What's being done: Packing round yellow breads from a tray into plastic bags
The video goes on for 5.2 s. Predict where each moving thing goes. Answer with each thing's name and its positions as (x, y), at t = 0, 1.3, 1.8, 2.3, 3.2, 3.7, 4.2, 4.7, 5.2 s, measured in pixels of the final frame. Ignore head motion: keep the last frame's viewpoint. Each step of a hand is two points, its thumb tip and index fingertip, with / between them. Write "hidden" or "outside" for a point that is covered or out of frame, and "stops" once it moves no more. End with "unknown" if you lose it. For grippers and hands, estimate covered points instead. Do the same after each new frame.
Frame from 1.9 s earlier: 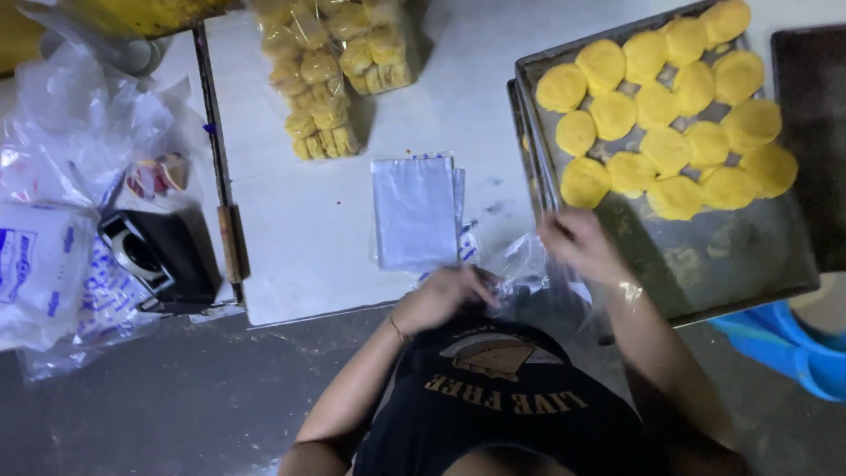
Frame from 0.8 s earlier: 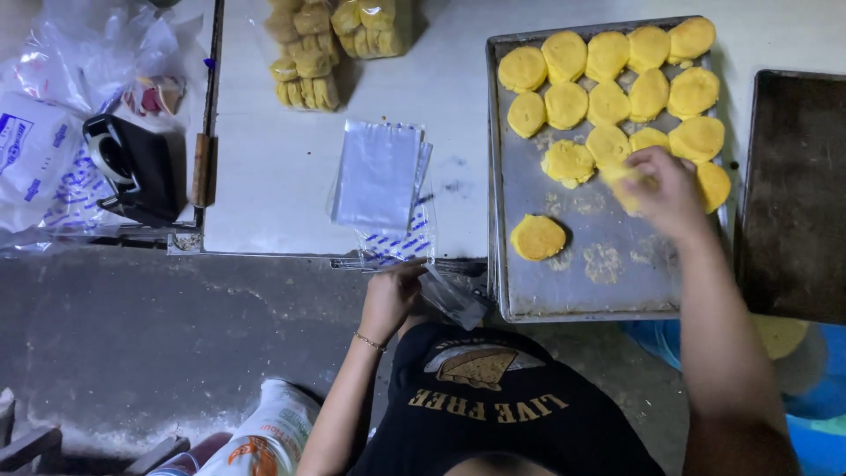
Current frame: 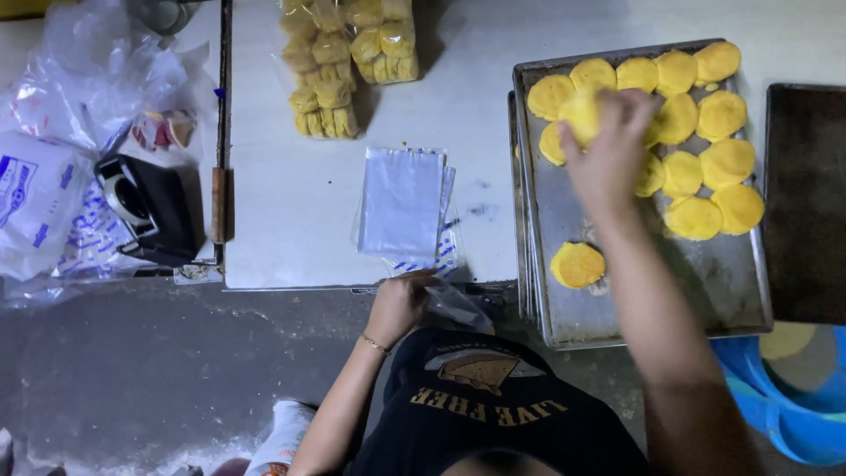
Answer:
clear plastic bag: (459, 304) (457, 246) (473, 237) (479, 244) (481, 238) (476, 238) (489, 248) (456, 201) (382, 82)
stack of round yellow breads: (586, 116) (456, 240) (471, 240) (478, 244) (479, 237) hidden hidden hidden hidden
pair of round yellow breads: (571, 87) (571, 87) (557, 89) (651, 18) (525, 191) (473, 233) (490, 252) (459, 202) (381, 72)
left hand: (422, 292)/(440, 283) (452, 234)/(468, 213) (454, 247)/(467, 204) (464, 254)/(465, 209) (459, 233)/(482, 200) (465, 215)/(485, 199) (478, 235)/(505, 217) (461, 177)/(473, 180) (402, 121)/(401, 118)
right hand: (564, 128)/(603, 99) (463, 259)/(442, 241) (559, 119)/(510, 100) (635, 48)/outside (508, 234)/(540, 169) (470, 236)/(464, 204) (510, 261)/(510, 252) (485, 183)/(470, 179) (549, 223)/(559, 208)

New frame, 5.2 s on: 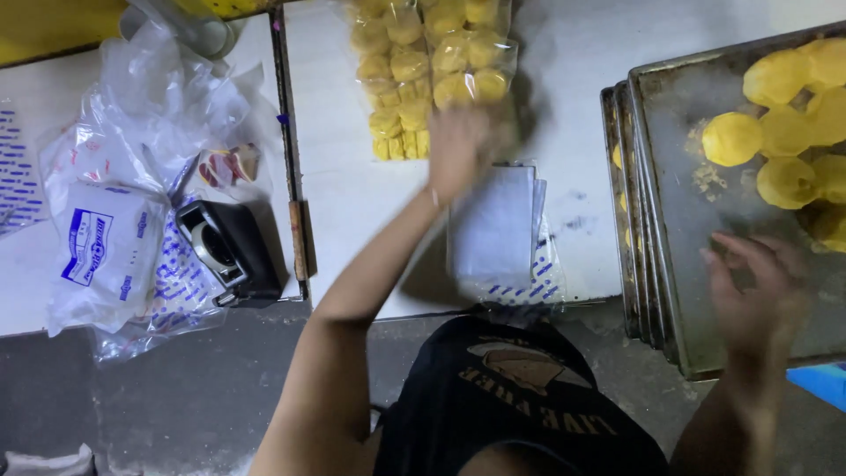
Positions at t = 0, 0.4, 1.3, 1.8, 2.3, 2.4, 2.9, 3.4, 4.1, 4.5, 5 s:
clear plastic bag: hidden (488, 228) (546, 283) (560, 281) (548, 283) (546, 284) (557, 279) (560, 284) (572, 294) (588, 290) (557, 279)
round yellow bread: (731, 139) (731, 139) (755, 134) (713, 243) (713, 243) (713, 243) (713, 243) (713, 243) (713, 243) (713, 243) hidden
stack of round yellow breads: hidden hidden outside outside outside outside outside outside outside (816, 250) (591, 265)
left hand: (499, 141)/(499, 139) (495, 243)/(491, 242) (551, 311)/(557, 290) (549, 318)/(562, 301) (532, 319)/(541, 304) (528, 317)/(538, 300) (547, 311)/(562, 296) (545, 321)/(558, 308) (553, 308)/(576, 299) (571, 299)/(604, 282) (559, 273)/(581, 246)
right hand: (698, 253)/(714, 238) (517, 261)/(497, 227) (730, 171)/(728, 145) (817, 245)/outside outside outside outside outside outside (742, 265)/(831, 228) (592, 290)/(577, 258)

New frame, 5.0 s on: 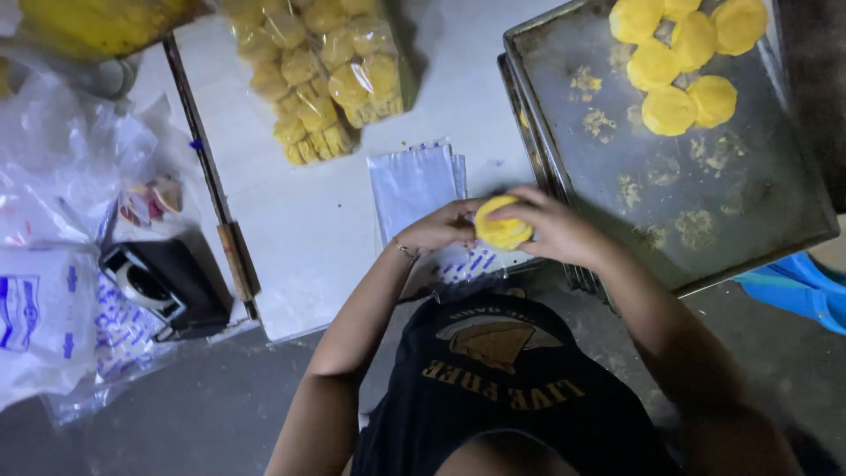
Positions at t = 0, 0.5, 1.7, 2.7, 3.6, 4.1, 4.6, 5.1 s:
clear plastic bag: (496, 245) (486, 230) (522, 231) (472, 202) (314, 155) stops
clear plastic bag: hidden hidden hidden hidden hidden (459, 246) (498, 260) (511, 274)
stack of round yellow breads: (504, 222) (483, 225) (537, 238) hidden hidden hidden hidden hidden
pair of round yellow breads: (689, 106) (689, 106) (677, 118) (477, 209) (309, 147) stops
round yellow bread: (652, 66) (652, 66) (652, 66) (652, 66) (652, 66) (652, 66) (637, 57) (620, 130)
left hand: (483, 237)/(502, 207) (478, 234)/(487, 198) (518, 236)/(515, 190) (441, 205)/(454, 187) (451, 243)/(440, 237) (456, 224)/(458, 220) (465, 251)/(471, 234) (470, 282)/(471, 262)
right hand: (516, 247)/(492, 219) (488, 229)/(473, 224) (686, 144)/(635, 94) (481, 200)/(481, 188) (569, 191)/(572, 173) (467, 211)/(460, 210) (600, 87)/(641, 35) (640, 120)/(648, 97)

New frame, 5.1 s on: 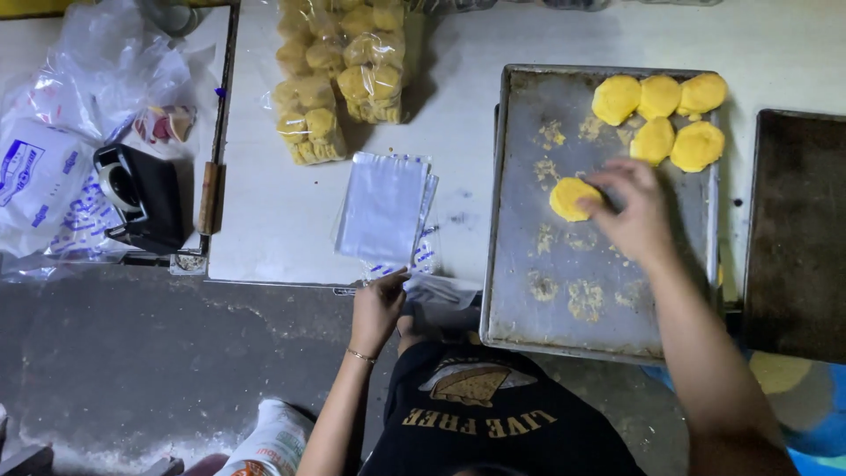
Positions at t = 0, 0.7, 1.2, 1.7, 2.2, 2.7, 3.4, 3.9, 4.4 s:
clear plastic bag: (443, 297) (441, 298) (438, 294) (442, 263) (431, 257) (439, 264) (439, 227) (454, 237) (456, 237)
stack of round yellow breads: (697, 145) (718, 129) (693, 72) (585, 186) (414, 221) (427, 240) (420, 216) (446, 236) (450, 242)
pair of round yellow breads: (637, 98) (637, 98) (637, 98) (637, 98) (637, 98) (637, 98) (637, 98) (623, 94) (454, 178)
left hand: (402, 291)/(410, 273) (401, 291)/(413, 276) (392, 286)/(406, 273) (403, 249)/(423, 238) (404, 229)/(430, 218) (419, 235)/(445, 220) (446, 245)/(455, 228) (432, 247)/(447, 210) (424, 229)/(437, 201)
right hand: (585, 190)/(599, 173) (696, 139)/(745, 115) (678, 84)/(715, 49) (566, 226)/(593, 174) (427, 246)/(411, 208) (444, 251)/(413, 230) (452, 251)/(452, 253) (629, 141)/(596, 81) (459, 184)/(466, 135)

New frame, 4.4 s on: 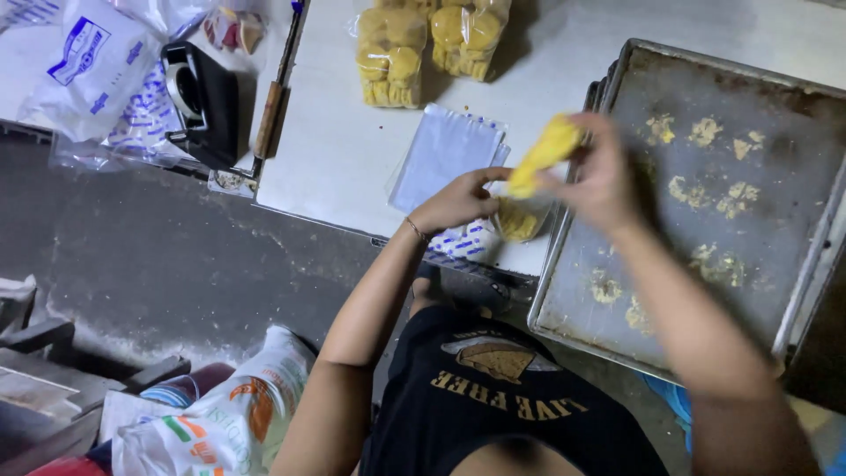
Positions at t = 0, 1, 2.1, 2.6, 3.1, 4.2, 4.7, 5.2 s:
metal baking tray: (698, 218) (698, 218) (815, 275) outside hidden hidden outside outside
stack of empty plastic bags: (449, 156) (449, 156) (449, 156) (449, 156) (454, 165) (514, 164) stops
clear plastic bag: (520, 217) (476, 202) (382, 106) stops
clear plastic bag: hidden hidden hidden hidden hidden (487, 204) (489, 306) (477, 326)
pair of round yellow breads: (545, 156) (471, 199) (380, 98) stops
left hand: (496, 204)/(514, 176) (458, 182)/(468, 171) (452, 173)/(452, 164) (428, 225)/(429, 226) (412, 181)/(409, 183) (467, 205)/(471, 209) (481, 283)/(460, 282) (454, 304)/(469, 296)
right hand: (550, 164)/(576, 112) (487, 188)/(477, 179) (768, 444)/(834, 439) (789, 371)/(836, 379) (486, 252)/(510, 208) (463, 221)/(491, 186) (503, 330)/(526, 341) (547, 332)/(571, 320)

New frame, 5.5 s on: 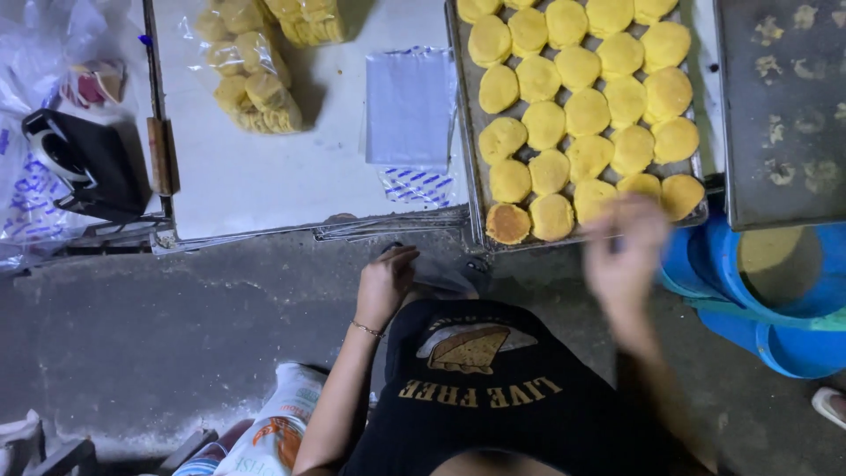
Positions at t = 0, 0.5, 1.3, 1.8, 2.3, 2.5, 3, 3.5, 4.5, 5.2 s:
clear plastic bag: (443, 278) (448, 277) (439, 278) (443, 293) (605, 184) (586, 178) (443, 301) (479, 267) (493, 238) (517, 242)
round yellow bread with browned base: (508, 223) (508, 223) (508, 223) (508, 223) (508, 223) (508, 223) (508, 223) (489, 223) hidden hidden
stack of round yellow breads: (681, 196) (651, 196) (648, 190) (694, 188) (691, 195) (737, 196) (648, 195) (526, 209) (512, 218) (519, 217)
left hand: (406, 267)/(419, 253) (411, 264)/(425, 252) (402, 265)/(415, 255) (418, 274)/(433, 266) (619, 240)/(618, 247) (609, 243)/(631, 239) (391, 294)/(417, 287) (468, 259)/(483, 248) (488, 213)/(519, 188) (515, 201)/(537, 183)
right hand: (582, 224)/(599, 206) (660, 203)/(681, 189) (659, 218)/(639, 189) (686, 205)/(692, 180) (689, 212)/(710, 187) (701, 213)/(774, 192) (602, 212)/(676, 179) (513, 237)/(536, 195) (523, 246)/(500, 199) (538, 243)/(519, 203)

